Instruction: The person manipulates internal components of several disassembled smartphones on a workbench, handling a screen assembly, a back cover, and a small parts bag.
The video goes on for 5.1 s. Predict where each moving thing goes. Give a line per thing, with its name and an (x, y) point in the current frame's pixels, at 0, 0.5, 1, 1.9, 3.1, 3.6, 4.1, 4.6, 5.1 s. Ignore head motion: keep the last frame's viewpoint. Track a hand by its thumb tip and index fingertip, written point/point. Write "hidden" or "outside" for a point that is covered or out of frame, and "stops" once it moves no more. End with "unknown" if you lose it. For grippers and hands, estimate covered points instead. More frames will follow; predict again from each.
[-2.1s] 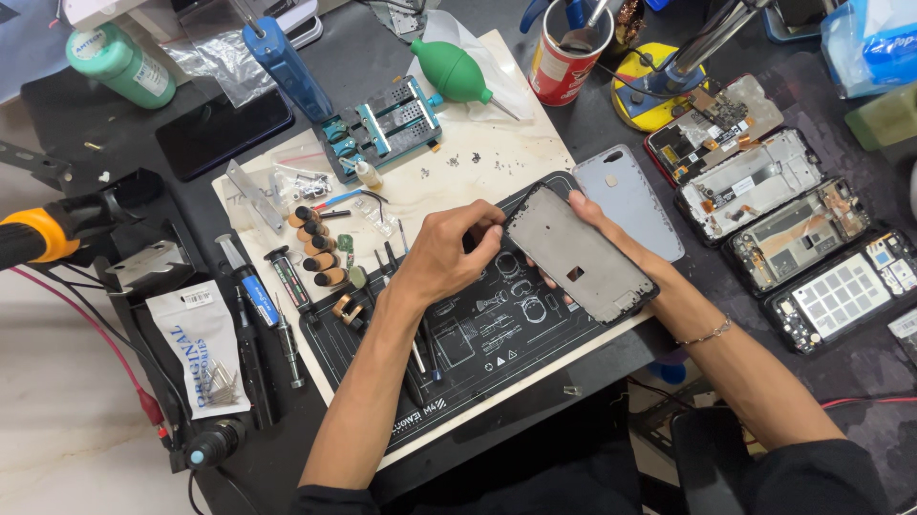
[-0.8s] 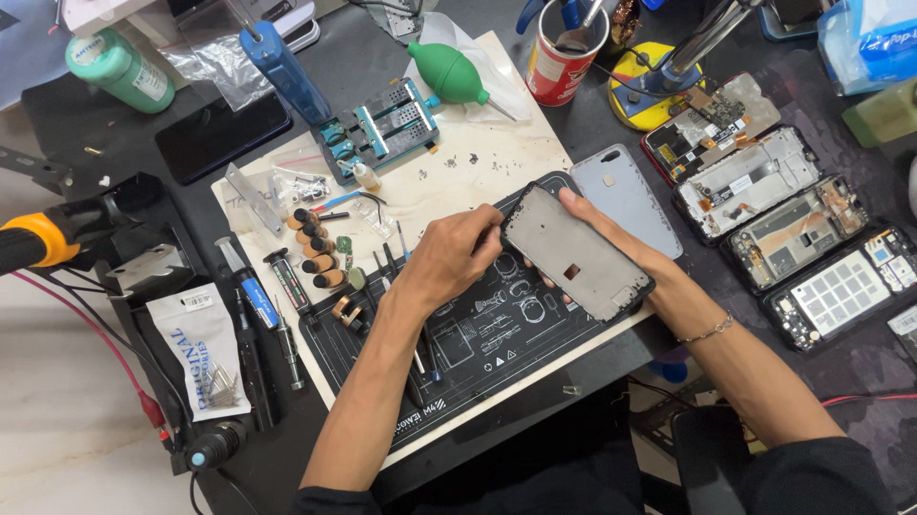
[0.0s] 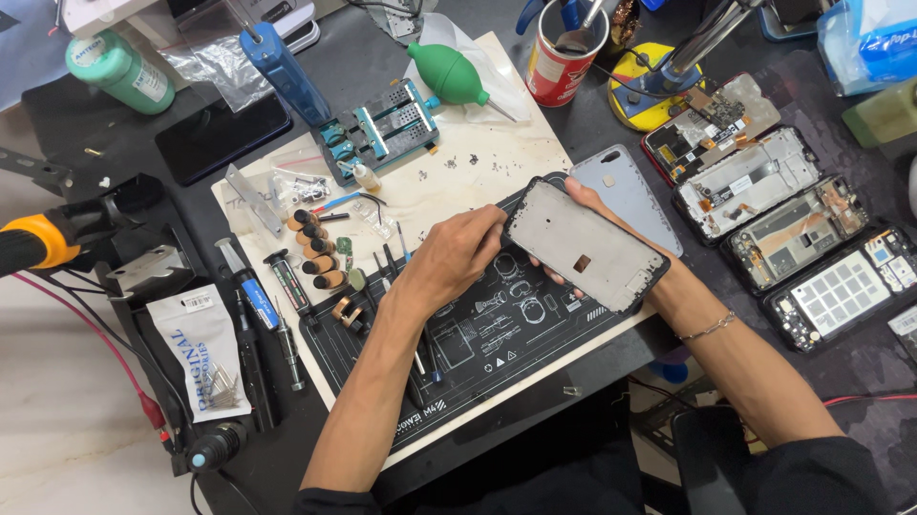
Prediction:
gray phone chassis with black rim: (586, 245) (591, 243) (591, 242) (589, 244) (580, 256) (587, 243) (571, 256) (576, 251) (561, 269)
left hand: (498, 233)/(499, 224) (499, 234)/(500, 223) (500, 232)/(504, 219) (498, 228)/(501, 218) (498, 233)/(502, 218) (484, 217)/(494, 213) (496, 232)/(493, 224) stops
right hand: (572, 179)/(526, 233) (580, 174)/(530, 229) (580, 174)/(529, 232) (583, 176)/(527, 224) (560, 194)/(525, 241) (579, 178)/(523, 223) (567, 199)/(523, 235) (577, 195)/(524, 229) (561, 240)/(520, 227)

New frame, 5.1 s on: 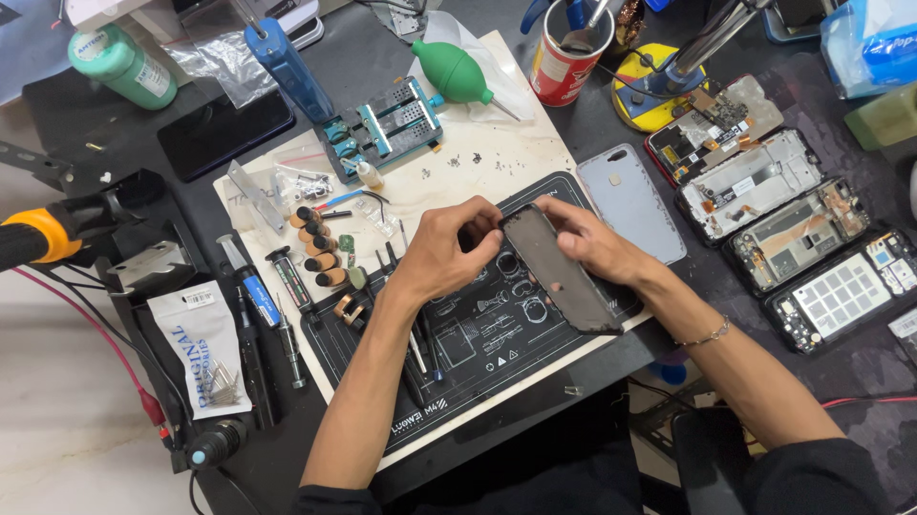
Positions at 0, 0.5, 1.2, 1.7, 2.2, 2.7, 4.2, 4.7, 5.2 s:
gray phone chassis with black rim: (562, 269) (553, 284) (567, 266) (575, 260) (573, 261) (562, 269) (561, 268) (575, 259) (582, 254)
right hand: (563, 240)/(521, 227) (546, 262)/(515, 226) (562, 226)/(520, 223) (573, 206)/(522, 215) (571, 211)/(520, 217) (558, 230)/(518, 227) (556, 231)/(521, 225) (569, 208)/(520, 213) (575, 201)/(530, 238)

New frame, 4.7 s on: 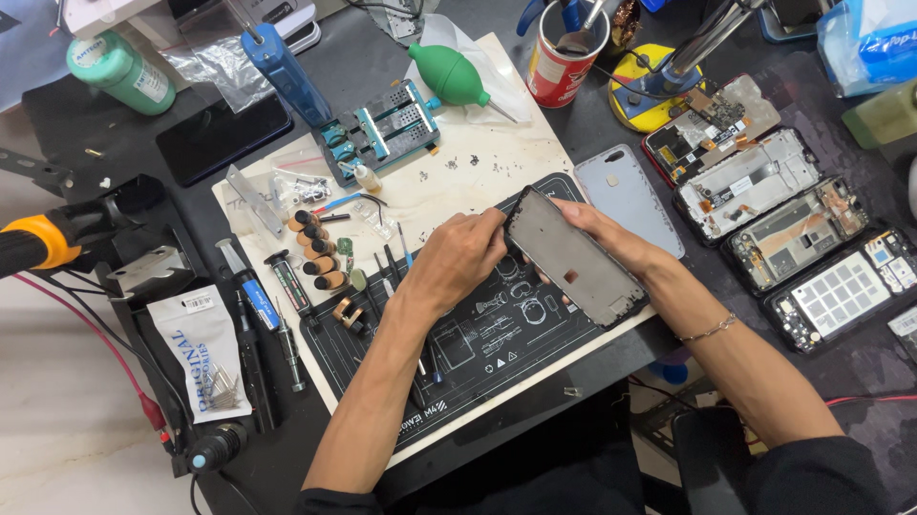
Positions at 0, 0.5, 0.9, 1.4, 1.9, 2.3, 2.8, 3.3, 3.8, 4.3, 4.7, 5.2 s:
right hand: (568, 206)/(519, 212) (574, 200)/(529, 237) (575, 209)/(523, 227) (570, 210)/(520, 223) (571, 201)/(526, 225) (571, 199)/(529, 222) (578, 196)/(529, 233) (580, 194)/(527, 228) (552, 236)/(515, 224) (573, 205)/(524, 227) (564, 218)/(517, 222) (574, 200)/(526, 239)

